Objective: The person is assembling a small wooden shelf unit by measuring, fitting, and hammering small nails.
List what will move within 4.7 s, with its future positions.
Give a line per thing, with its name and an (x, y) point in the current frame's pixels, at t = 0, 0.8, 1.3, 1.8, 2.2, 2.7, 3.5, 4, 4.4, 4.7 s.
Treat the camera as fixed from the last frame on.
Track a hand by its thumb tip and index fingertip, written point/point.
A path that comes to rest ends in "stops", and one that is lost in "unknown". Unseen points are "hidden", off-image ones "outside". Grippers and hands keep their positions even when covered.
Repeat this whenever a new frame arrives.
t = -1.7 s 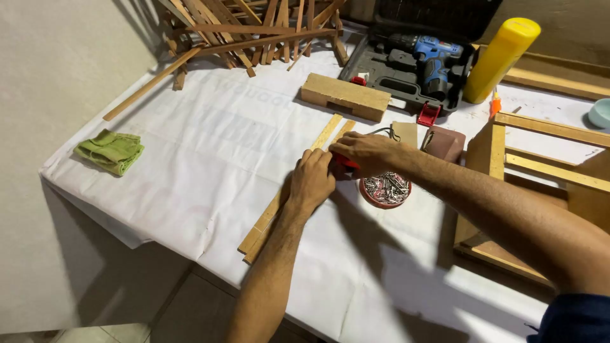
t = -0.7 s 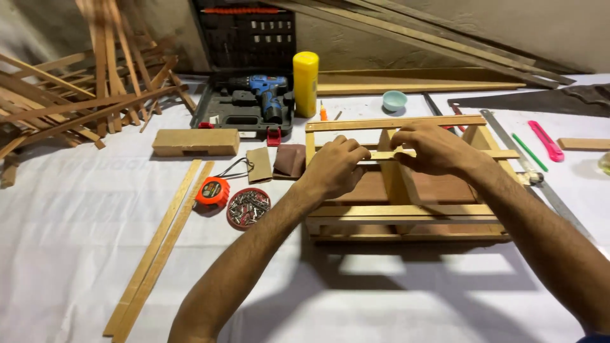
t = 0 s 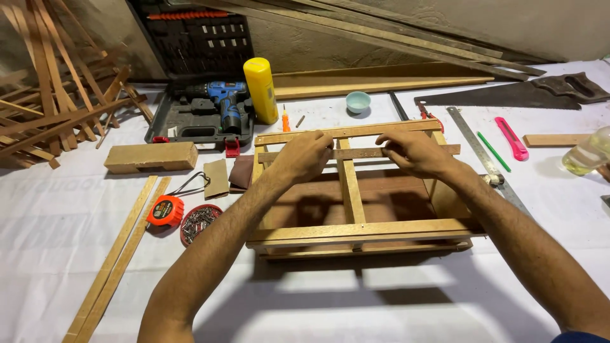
thin wooden slat: (359, 153) (355, 143) (351, 142) (350, 142) (351, 142) (350, 142) (347, 143) (348, 145) (348, 144) (353, 135)
left hand: (330, 150)/(327, 148) (331, 146)/(328, 141) (327, 144)/(325, 142) (324, 145)/(322, 144) (325, 144)/(322, 145) (327, 146)/(324, 144) (328, 147)/(324, 144) (322, 153)/(322, 149) (294, 162)/(292, 156) (222, 185)/(223, 177)
right hand: (386, 152)/(381, 147) (381, 149)/(377, 139) (380, 147)/(376, 137) (380, 147)/(374, 138) (380, 148)/(374, 139) (380, 147)/(375, 139) (380, 149)/(374, 140) (380, 158)/(372, 139) (352, 155)/(349, 142) (270, 180)/(262, 169)

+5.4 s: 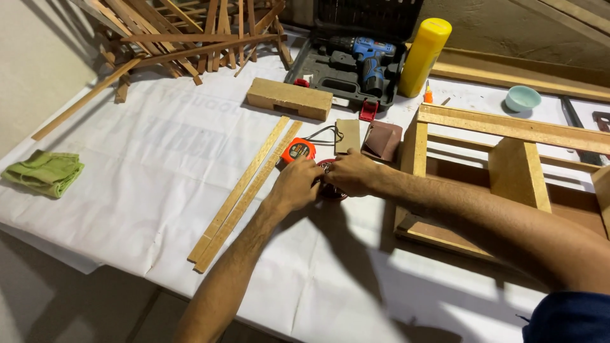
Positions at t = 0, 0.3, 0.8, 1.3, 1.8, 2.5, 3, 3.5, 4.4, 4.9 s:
right hand: (337, 186)/(339, 181) (337, 181)/(337, 181) (340, 179)/(333, 176) (335, 181)/(334, 179) (334, 186)/(337, 179) (336, 188)/(332, 181) (334, 172)/(328, 166) (332, 172)/(330, 169) (329, 176)/(329, 176) (330, 182)/(331, 177)

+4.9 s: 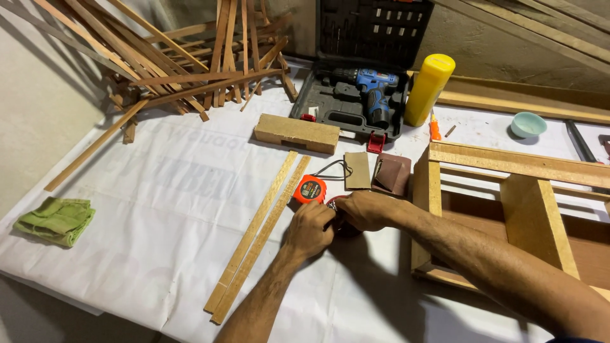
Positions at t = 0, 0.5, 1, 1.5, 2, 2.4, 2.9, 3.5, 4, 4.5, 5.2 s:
small metal nail: hidden hidden hidden (318, 220) (422, 238) hidden hidden hidden outside stops
left hand: (326, 223)/(332, 219) (326, 222)/(331, 216) (323, 221)/(328, 216) (326, 217)/(326, 212) (412, 250)/(411, 250) outside outside outside outside outside outside
right hand: (345, 216)/(346, 211) (345, 217)/(341, 212) (346, 213)/(341, 209) (341, 213)/(336, 207) (423, 241)/(425, 240) outside outside outside outside outside outside

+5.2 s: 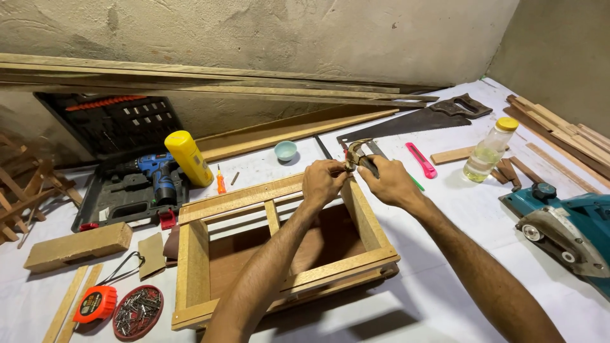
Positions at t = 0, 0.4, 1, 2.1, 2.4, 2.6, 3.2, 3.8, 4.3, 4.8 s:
left hand: (351, 174)/(346, 169) (352, 174)/(347, 170) (352, 173)/(349, 169) (351, 181)/(346, 171) (350, 179)/(336, 161) (351, 180)/(336, 164) stops
right hand: (361, 168)/(367, 163) (362, 162)/(368, 156) (361, 170)/(368, 166) (365, 170)/(371, 169) (366, 167)/(372, 158) (369, 167)/(373, 167) (363, 167)/(369, 161) (364, 169)/(369, 165) (366, 171)/(371, 166) (361, 176)/(368, 178)

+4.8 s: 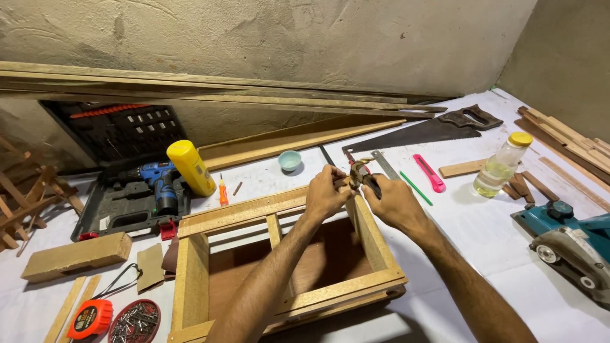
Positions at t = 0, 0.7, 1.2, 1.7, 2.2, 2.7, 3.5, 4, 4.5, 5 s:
claw hammer with black handle: (369, 182) (393, 219) (388, 230) (393, 246) (393, 246) (393, 246) hidden hidden hidden hidden
left hand: (355, 192)/(340, 177) (343, 198)/(343, 189) (360, 215)/(355, 210) (358, 238)/(349, 230) (283, 263)/(275, 257) (113, 341)/(112, 335) outside outside outside outside
right hand: (365, 188)/(372, 189) (387, 223)/(396, 219) (381, 238)/(394, 227) (386, 241)/(393, 219) (299, 249)/(301, 228) outside/(117, 336) (120, 342)/(113, 328) outside/(96, 340) outside/(92, 338) outside

